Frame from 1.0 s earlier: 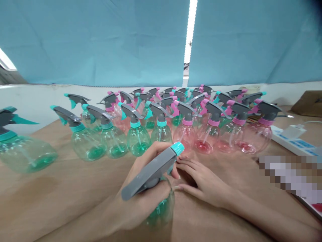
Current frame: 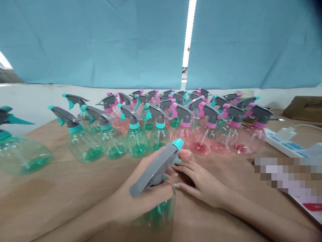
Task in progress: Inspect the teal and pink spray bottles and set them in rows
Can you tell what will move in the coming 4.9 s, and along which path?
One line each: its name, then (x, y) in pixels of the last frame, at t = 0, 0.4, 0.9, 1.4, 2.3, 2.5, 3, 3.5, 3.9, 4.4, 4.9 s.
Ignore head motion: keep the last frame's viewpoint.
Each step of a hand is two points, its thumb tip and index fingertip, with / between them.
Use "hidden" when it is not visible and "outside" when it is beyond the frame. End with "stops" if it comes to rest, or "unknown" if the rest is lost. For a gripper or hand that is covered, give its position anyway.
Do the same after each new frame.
teal spray bottle with grey head: (158, 191) (158, 191) (159, 190) (160, 190) (163, 187) (164, 187) (164, 188) (166, 188) (166, 187) (166, 188) (164, 191)
left hand: (172, 183)/(180, 148) (175, 183)/(185, 157) (178, 182)/(190, 156) (174, 183)/(187, 160) (175, 178)/(180, 169) (180, 176)/(186, 163) (179, 175)/(184, 162) (179, 177)/(184, 166) (177, 176)/(184, 163) (179, 179)/(189, 165) (178, 177)/(176, 176)

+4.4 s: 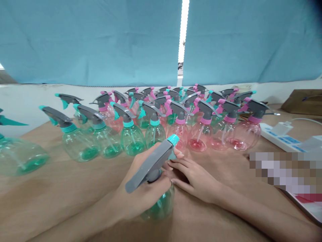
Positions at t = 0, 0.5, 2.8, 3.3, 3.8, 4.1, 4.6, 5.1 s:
teal spray bottle with grey head: (155, 186) (153, 189) (154, 194) (152, 199) (152, 198) (151, 201) (148, 205) (151, 199)
left hand: (169, 176)/(180, 162) (168, 175)/(166, 174) unknown
right hand: (171, 182)/(168, 166) (171, 183)/(168, 167) outside/(145, 194) outside/(147, 191) outside/(149, 186) outside/(155, 182) (181, 220)/(169, 174) (178, 211)/(169, 174)

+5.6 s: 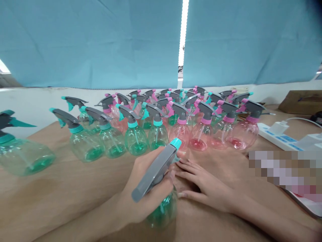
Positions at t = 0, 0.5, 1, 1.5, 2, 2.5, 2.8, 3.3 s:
teal spray bottle with grey head: (158, 190) (158, 190) (157, 192) (157, 193) (158, 191) (160, 189) (158, 194) (156, 199)
left hand: (173, 173)/(176, 175) (172, 174)/(179, 168) (168, 181)/(184, 166) (166, 181)/(175, 178) (169, 178)/(179, 169) (179, 174)/(181, 165) (181, 172)/(173, 183) (170, 201)/(165, 161)

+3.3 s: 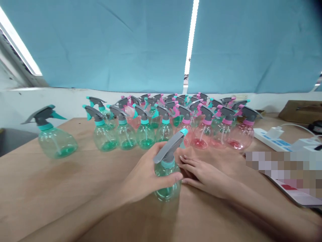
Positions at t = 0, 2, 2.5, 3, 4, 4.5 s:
teal spray bottle with grey head: (167, 171) (78, 144) (79, 142) (78, 136) stops
teal spray bottle with grey head: (104, 132) (104, 132) (104, 136) (99, 145) (131, 180) (156, 165)
left hand: (177, 173)/(174, 147) (79, 140)/(73, 137) (80, 138)/(75, 135) unknown
right hand: (181, 183)/(177, 165) (96, 137)/(104, 129) (96, 137)/(105, 130) (79, 146)/(104, 131) (121, 189)/(136, 171) (178, 177)/(175, 163)

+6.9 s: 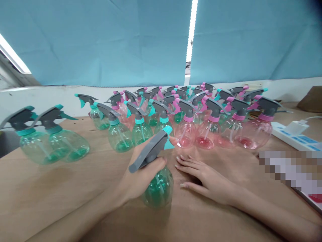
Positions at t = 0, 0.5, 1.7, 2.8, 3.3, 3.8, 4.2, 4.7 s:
right hand: (183, 188)/(174, 165) (185, 181)/(178, 163) unknown

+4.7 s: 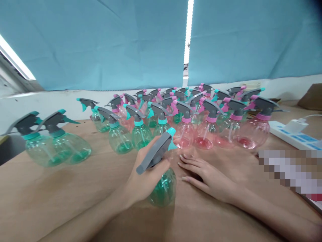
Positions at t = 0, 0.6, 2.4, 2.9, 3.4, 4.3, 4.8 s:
left hand: (167, 159)/(168, 156) (170, 159)/(166, 157) (165, 159)/(160, 156) (165, 159)/(169, 153) (164, 159)/(171, 151) (165, 159)/(162, 156) unknown

